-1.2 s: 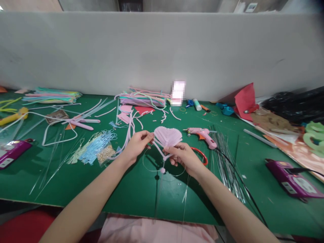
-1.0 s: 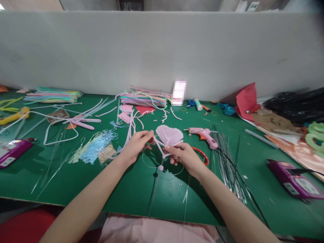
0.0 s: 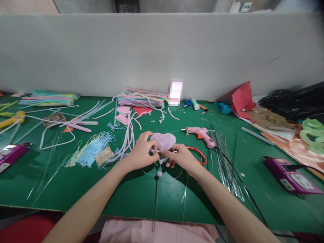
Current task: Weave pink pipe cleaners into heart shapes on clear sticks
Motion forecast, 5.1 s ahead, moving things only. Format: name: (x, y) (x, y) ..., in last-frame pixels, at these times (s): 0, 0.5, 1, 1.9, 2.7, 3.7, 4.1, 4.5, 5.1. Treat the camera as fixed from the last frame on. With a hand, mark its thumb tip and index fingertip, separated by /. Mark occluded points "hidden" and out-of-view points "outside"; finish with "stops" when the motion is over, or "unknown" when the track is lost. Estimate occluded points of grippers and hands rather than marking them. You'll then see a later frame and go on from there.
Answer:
pink pipe-cleaner heart on clear stick: (164, 145) (164, 144) (163, 143) (160, 141) (159, 144) (157, 137) (160, 139) (160, 140) (161, 141)
left hand: (156, 155)/(156, 153) (152, 139)/(152, 136) (162, 147)/(159, 140) (161, 145)/(158, 137) (163, 152)/(160, 142) (162, 143)/(157, 134) (166, 147)/(161, 137) (166, 149)/(162, 138) (167, 150)/(164, 140)
right hand: (159, 152)/(162, 156) (161, 150)/(164, 154) (160, 152)/(161, 153) (169, 147)/(166, 147) (167, 146)/(167, 147) (166, 144)/(165, 143) (165, 143)/(166, 145) (164, 146)/(166, 145) (170, 140)/(170, 141)

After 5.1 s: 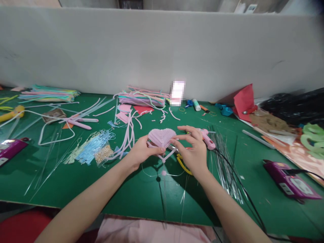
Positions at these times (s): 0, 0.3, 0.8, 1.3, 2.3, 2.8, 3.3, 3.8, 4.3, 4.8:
left hand: (168, 150)/(164, 140) (168, 152)/(164, 141) (167, 150)/(163, 139) (170, 153)/(166, 142) (167, 151)/(165, 141) (168, 156)/(167, 144) (167, 155)/(166, 143) (165, 151)/(163, 139) (166, 153)/(164, 140) (167, 150)/(162, 137)
right hand: (171, 140)/(171, 141) (184, 132)/(184, 133) (167, 151)/(166, 148) (174, 146)/(175, 148) (172, 152)/(171, 146) (176, 156)/(175, 153) (177, 148)/(175, 150) (183, 143)/(179, 140) (168, 152)/(168, 150) (170, 146)/(170, 147)

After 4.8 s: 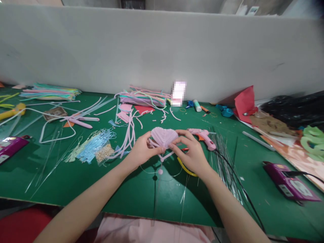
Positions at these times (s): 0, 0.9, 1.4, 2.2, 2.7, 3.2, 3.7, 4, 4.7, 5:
pink pipe-cleaner heart on clear stick: (164, 141) (168, 139) (171, 140) (169, 147) stops
left hand: (168, 150)/(163, 137) (162, 138)/(156, 141) (160, 141)/(156, 138) (163, 153)/(164, 153) (161, 153)/(163, 157) (155, 144)/(155, 146) (161, 145)/(155, 141) (160, 145)/(159, 144) (159, 148)/(151, 152) (161, 149)/(153, 153)
right hand: (171, 146)/(171, 147) (166, 145)/(166, 149) (166, 147)/(166, 151) (164, 155)/(166, 159) (164, 158)/(166, 160) (168, 155)/(171, 158) (169, 153)/(171, 157) (168, 153)/(170, 157) (166, 155)/(168, 159) (166, 152)/(168, 157)

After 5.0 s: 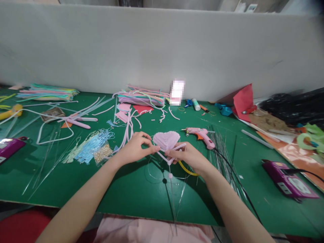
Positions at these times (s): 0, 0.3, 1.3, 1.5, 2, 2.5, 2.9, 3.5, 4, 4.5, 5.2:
pink pipe-cleaner heart on clear stick: (167, 144) (168, 144) (165, 145) (166, 145) (167, 144) (167, 145) (164, 149) (166, 147) (165, 143) (162, 137) (161, 142)
left hand: (159, 149)/(152, 153) (160, 145)/(155, 150) (159, 149)/(152, 152) (153, 143)/(146, 146) (160, 143)/(153, 150) (160, 150)/(159, 148) (160, 158)/(160, 159) (149, 136)/(149, 138) (162, 147)/(159, 148) (162, 144)/(160, 144) (166, 150)/(164, 153)
right hand: (164, 152)/(166, 157) (164, 151)/(166, 157) (162, 154)/(164, 159) (164, 154)/(166, 158) (164, 154)/(166, 158) (164, 154)/(166, 159) (163, 160)/(165, 163) (166, 156)/(168, 160) (163, 155)/(164, 157) (168, 141)/(167, 145) (170, 139)/(169, 140)

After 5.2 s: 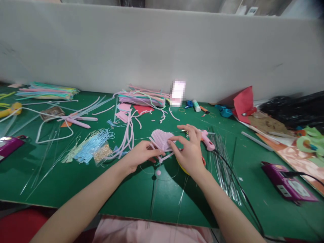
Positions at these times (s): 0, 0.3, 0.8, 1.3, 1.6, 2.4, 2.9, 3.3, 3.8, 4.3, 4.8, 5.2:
left hand: (167, 152)/(164, 154) (165, 151)/(164, 155) (161, 145)/(159, 147) (163, 148)/(159, 149) (164, 151)/(162, 153) (164, 147)/(161, 152) (164, 150)/(163, 152) (165, 149)/(163, 152) (165, 152)/(164, 153) (165, 153)/(163, 154) (165, 154)/(163, 153) (159, 138)/(159, 135)
right hand: (171, 141)/(169, 142) (179, 137)/(177, 137) (170, 141)/(172, 139) (170, 140)/(173, 148) (172, 138)/(174, 148) (170, 142)/(170, 144) (167, 144)/(167, 149) (163, 148)/(163, 152) (166, 146)/(165, 153) (169, 142)/(170, 148) (171, 141)/(171, 147) (169, 144)/(170, 151)

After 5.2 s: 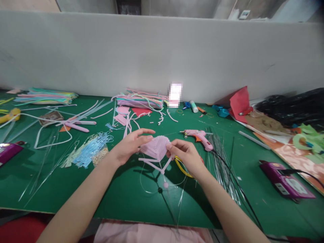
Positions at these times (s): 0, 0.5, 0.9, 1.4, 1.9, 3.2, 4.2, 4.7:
pink pipe-cleaner heart on clear stick: (156, 150) (152, 159) (150, 157) (150, 157) (151, 158) (161, 147) (165, 142) (165, 142)
left hand: (156, 140)/(157, 137) (161, 155)/(155, 155) (160, 153)/(154, 154) (161, 153)/(156, 154) (163, 153)/(156, 149) (156, 151)/(154, 140) (163, 155)/(160, 157) (163, 155)/(161, 158)
right hand: (166, 146)/(167, 152) (160, 148)/(161, 159) (163, 151)/(158, 149) (160, 150)/(157, 150) (158, 150)/(158, 151) (159, 156)/(161, 160) (161, 150)/(161, 155) (161, 148)/(161, 152)

